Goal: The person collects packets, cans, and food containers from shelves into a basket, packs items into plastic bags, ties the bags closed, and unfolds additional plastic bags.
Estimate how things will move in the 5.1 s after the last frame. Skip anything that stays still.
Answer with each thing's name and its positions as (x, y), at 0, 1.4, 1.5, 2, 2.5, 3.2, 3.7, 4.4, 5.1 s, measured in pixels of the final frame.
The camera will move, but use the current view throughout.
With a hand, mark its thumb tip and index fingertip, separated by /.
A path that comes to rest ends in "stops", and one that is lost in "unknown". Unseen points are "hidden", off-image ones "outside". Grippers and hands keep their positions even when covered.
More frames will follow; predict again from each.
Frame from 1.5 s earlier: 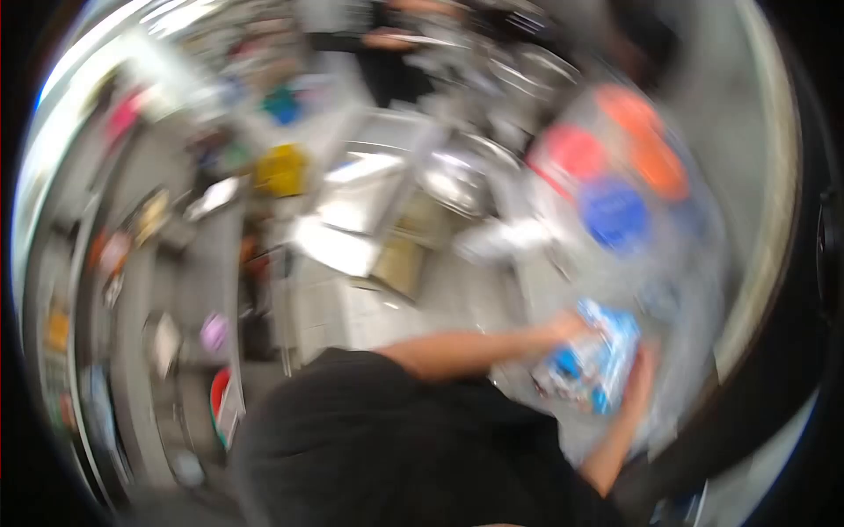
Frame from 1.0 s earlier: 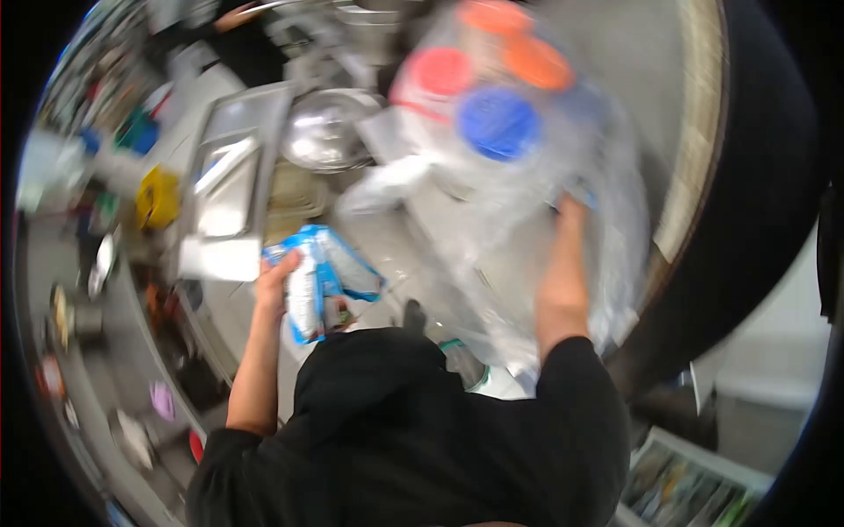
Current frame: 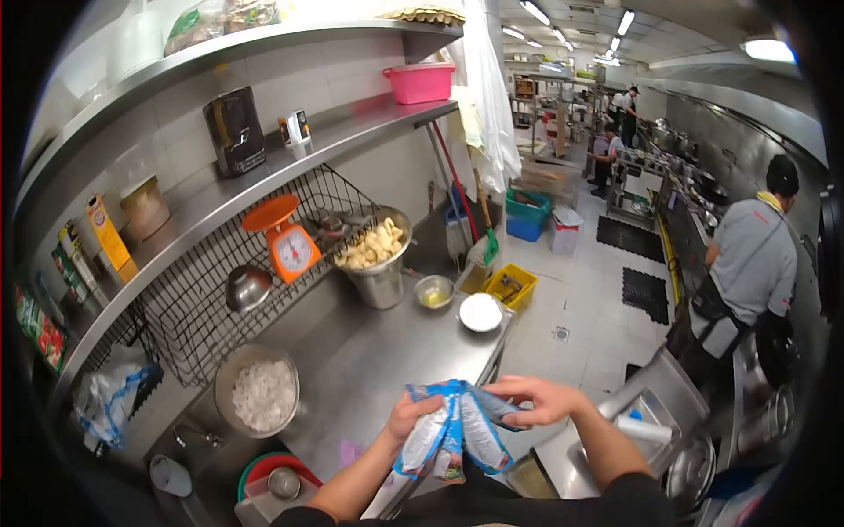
bunch of blue and white packets: (446, 431) (351, 345) (351, 350) (353, 375) (303, 481) (262, 518) (388, 432) (372, 441) (372, 441)
small blue packet: (498, 407) hidden hidden hidden hidden hidden hidden (413, 392) (413, 392)
white plastic basket: hidden hidden hidden (427, 15) (429, 233) (404, 440) (404, 422) (404, 410) (402, 412)
left hand: (439, 399)/(454, 387) (328, 349)/(320, 357) (327, 357)/(320, 363) (323, 384)/(320, 386) (274, 477)/(273, 475) (230, 504)/(236, 500) (369, 435)/(345, 414) (75, 240)/(42, 247) (81, 237)/(53, 236)
right hand: (507, 419)/(484, 387) outside outside (442, 3)/outside (535, 241)/(542, 215) (463, 389)/(460, 385) (452, 379)/(450, 358) (443, 365)/(441, 351) (444, 369)/(444, 355)

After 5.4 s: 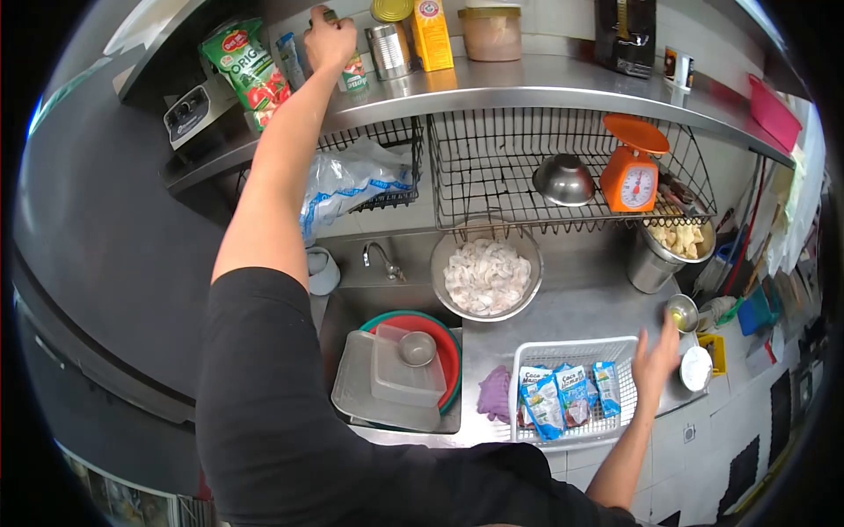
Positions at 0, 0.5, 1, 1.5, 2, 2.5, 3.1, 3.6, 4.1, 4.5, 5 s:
green cans: (351, 70) (521, 296) (564, 371) stops
yellow and blue can: (392, 8) (392, 8) (392, 8) (384, 71) (568, 351) (601, 424) (601, 424) (601, 424) hidden hidden hidden
silver can: (388, 51) (388, 51) (384, 53) (390, 48) (592, 379) (577, 386) (577, 386) (585, 388) (576, 380) stops
blue and white packet: (290, 59) (290, 59) (290, 59) (328, 72) (433, 121) (539, 420) hidden hidden hidden hidden hidden
green and red sauce pouch: (248, 71) (248, 71) (248, 71) (248, 71) (248, 71) (248, 71) (400, 144) (606, 389) (606, 398) (611, 391) (611, 391)
clear tub of white powder: outside outside outside outside outside outside outside outside outside outside (604, 12)
left hand: (345, 20)/(323, 14) (513, 272)/(524, 256) (495, 391)/(531, 370) (312, 34)/(309, 30) (390, 105)/(397, 98) (298, 81)/(277, 79) (377, 98)/(385, 81) (578, 410)/(583, 379) (527, 424)/(561, 402) outside (513, 28)/outside
right hand: (647, 334)/(669, 311) (514, 61)/(519, 58) (369, 50)/(380, 14) (392, 25)/outside (589, 392)/(602, 363) (630, 328)/(631, 320) (626, 339)/(628, 335) (618, 390)/(640, 376) (585, 380)/(603, 353) outside (613, 13)/outside

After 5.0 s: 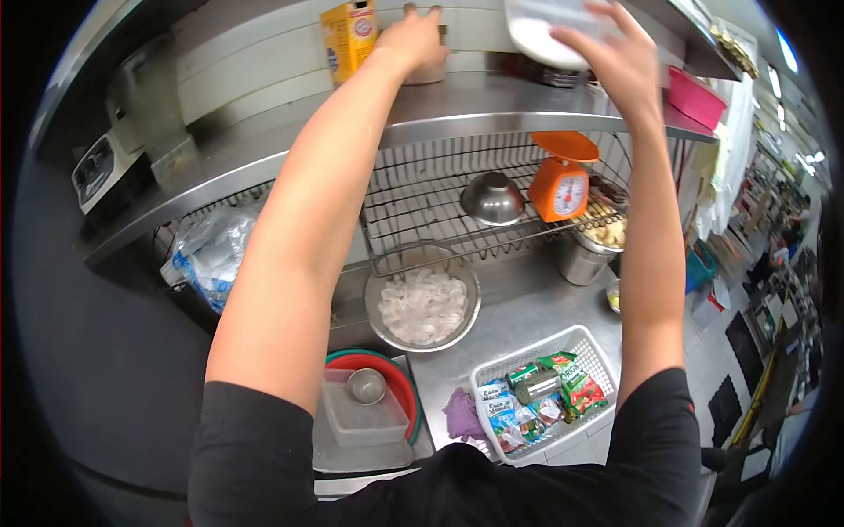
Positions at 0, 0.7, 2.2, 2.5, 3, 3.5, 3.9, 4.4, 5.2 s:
white plastic basket: (543, 394) (543, 394) (501, 408) (545, 394) (531, 448) (499, 520) outside hidden hidden
clear tub of white powder: (554, 32) (577, 393) hidden hidden hidden hidden hidden hidden hidden
jar with mustard-colored lid: (425, 59) hidden (479, 390) stops
left hand: (442, 48)/(430, 14) (553, 102)/(524, 56) (503, 404)/(468, 384) (485, 399)/(485, 405) (479, 428)/(480, 431) (463, 468)/(464, 472) outside unknown
right hand: (570, 35)/(592, 13) (573, 408)/(592, 387) (593, 358)/(600, 346) (598, 365)/(601, 364) (603, 446)/(606, 443) outside outside unknown

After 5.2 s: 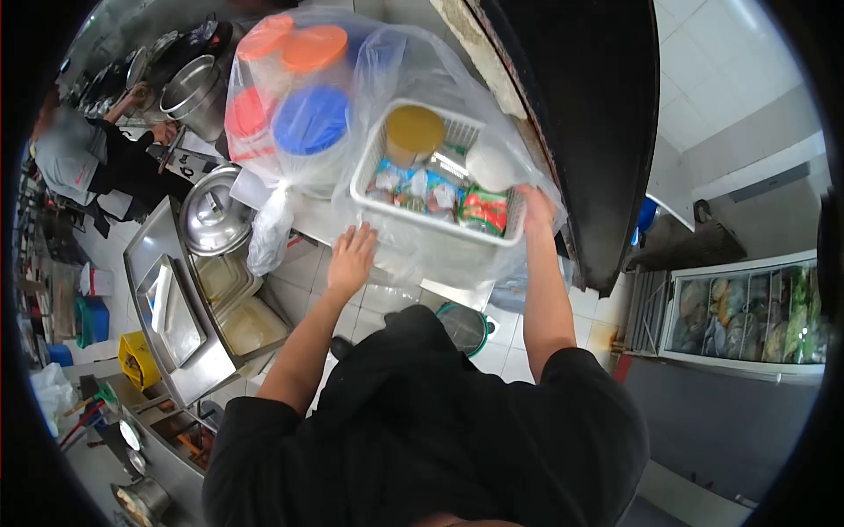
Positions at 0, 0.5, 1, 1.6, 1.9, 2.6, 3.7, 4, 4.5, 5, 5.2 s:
white plastic basket: (442, 171) (447, 166) (453, 144) (459, 143) (455, 148) hidden hidden hidden hidden (438, 149) (438, 149)
large clear plastic bag: (429, 224) (412, 221) (381, 199) (390, 189) (391, 201) hidden hidden hidden hidden (383, 227) (383, 227)
tied clear bag of food with green labels: hidden hidden hidden hidden hidden hidden hidden hidden outside (183, 475) (251, 421)
left hand: (365, 245)/(370, 228) (319, 262)/(323, 257) (305, 293)/(306, 279) (433, 275)/(428, 254) (413, 272)/(405, 234) (229, 453)/(229, 450) unknown
right hand: (520, 182)/(525, 176) (437, 209)/(437, 194) (439, 162)/(452, 150) (445, 158)/(453, 148) (436, 164)/(443, 147) (166, 365)/(170, 358) unknown

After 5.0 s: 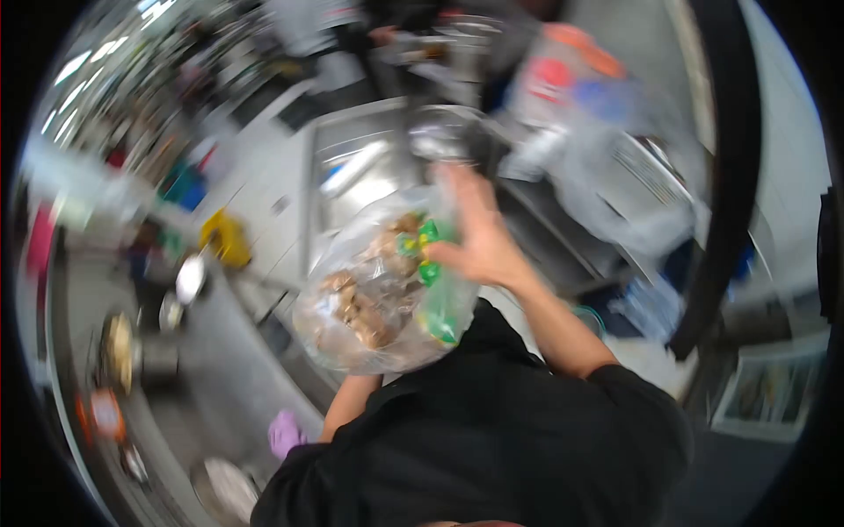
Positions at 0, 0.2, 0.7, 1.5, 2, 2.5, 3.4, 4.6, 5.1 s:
large clear plastic bag: (626, 184) (626, 184) (626, 184) (634, 156) (640, 162) (639, 165) (637, 169) (678, 117) (698, 135)
tied clear bag of food with green labels: (385, 283) (521, 257) (661, 138) (663, 134) (661, 144) (661, 131) (659, 126) (664, 132) (657, 139)
left hand: (378, 281)/(401, 279) (492, 236)/(503, 246) (646, 120)/(642, 127) (673, 145)/(683, 122) (678, 128)/(678, 122) (658, 146)/(674, 135) (662, 93)/(662, 83) (720, 72)/(713, 61) (723, 84)/(719, 78)
right hand: (422, 259)/(441, 181) (521, 264)/(514, 211) (694, 106)/(693, 113) (679, 105)/(678, 107) (657, 151)/(672, 136) (660, 165)/(673, 165) (655, 119)/(666, 106) (650, 133)/(661, 120) (658, 154)/(664, 131)

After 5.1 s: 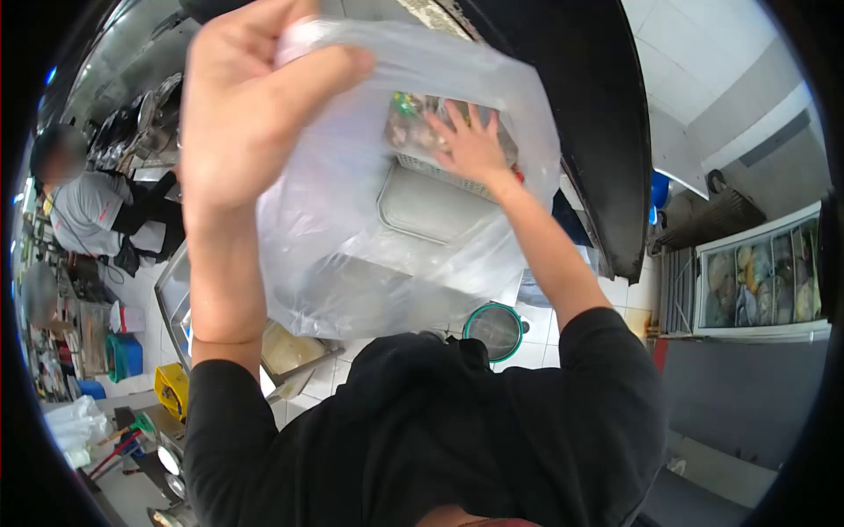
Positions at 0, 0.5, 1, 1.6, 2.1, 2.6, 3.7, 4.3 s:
large clear plastic bag: (409, 184) (383, 159) (369, 236) (400, 226) (348, 283) stops
tied clear bag of food with green labels: (435, 129) (441, 110) stops
left hand: (354, 52)/(296, 75) outside (338, 85)/(318, 44) (326, 317)/(319, 273) (329, 444)/(309, 421) unknown
right hand: (438, 160)/(432, 121) (471, 173)/(458, 139) (477, 200)/(477, 170) (467, 234)/(475, 228) (419, 224)/(425, 216) outside unknown

